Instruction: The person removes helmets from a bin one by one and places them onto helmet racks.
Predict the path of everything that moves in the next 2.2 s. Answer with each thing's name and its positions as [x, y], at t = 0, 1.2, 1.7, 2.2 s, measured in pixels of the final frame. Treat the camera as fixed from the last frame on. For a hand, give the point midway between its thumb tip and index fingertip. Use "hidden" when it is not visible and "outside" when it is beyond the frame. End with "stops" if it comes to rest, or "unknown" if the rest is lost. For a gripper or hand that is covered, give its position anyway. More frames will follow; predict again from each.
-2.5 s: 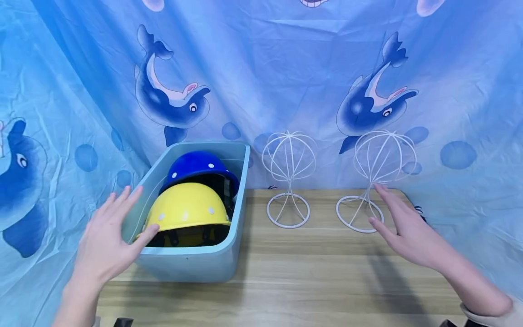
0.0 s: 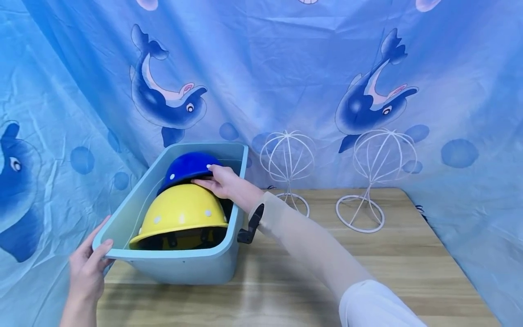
blue hard hat: [191, 168] [197, 152] [200, 134] [217, 124]
right hand: [203, 167] [214, 166] [225, 156] [247, 154]

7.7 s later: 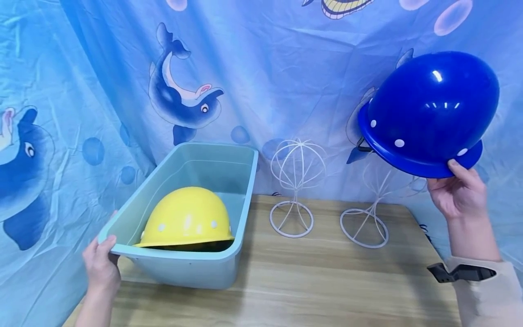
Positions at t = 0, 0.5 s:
blue hard hat: [431, 114] [429, 125]
right hand: [451, 149] [450, 159]

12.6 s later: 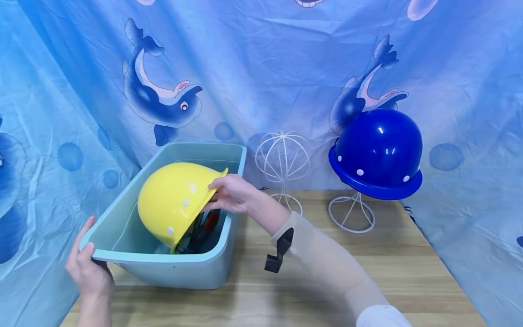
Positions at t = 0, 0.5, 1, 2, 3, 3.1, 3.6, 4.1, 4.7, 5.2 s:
yellow hard hat: [177, 203] [186, 190] [189, 182] [232, 131] [286, 113] [288, 113] [292, 117] [295, 124] [292, 132] [292, 136]
left hand: [82, 232] [83, 234] [99, 240] [98, 241] [98, 241] [98, 241] [98, 241] [99, 241] [96, 241] [94, 241]
right hand: [194, 184] [205, 188] [213, 187] [257, 166] [293, 149] [293, 150] [294, 152] [295, 155] [292, 161] [291, 165]

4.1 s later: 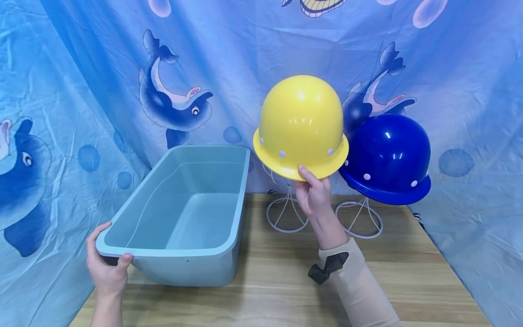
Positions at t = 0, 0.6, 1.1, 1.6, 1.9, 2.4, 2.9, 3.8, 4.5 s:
yellow hard hat: [302, 127] [299, 135] [298, 140] [295, 145] [293, 148] [292, 151] [291, 154] [291, 156] hidden
right hand: [301, 158] [298, 164] [298, 167] [294, 171] [293, 174] [293, 176] [292, 178] [290, 185] unknown

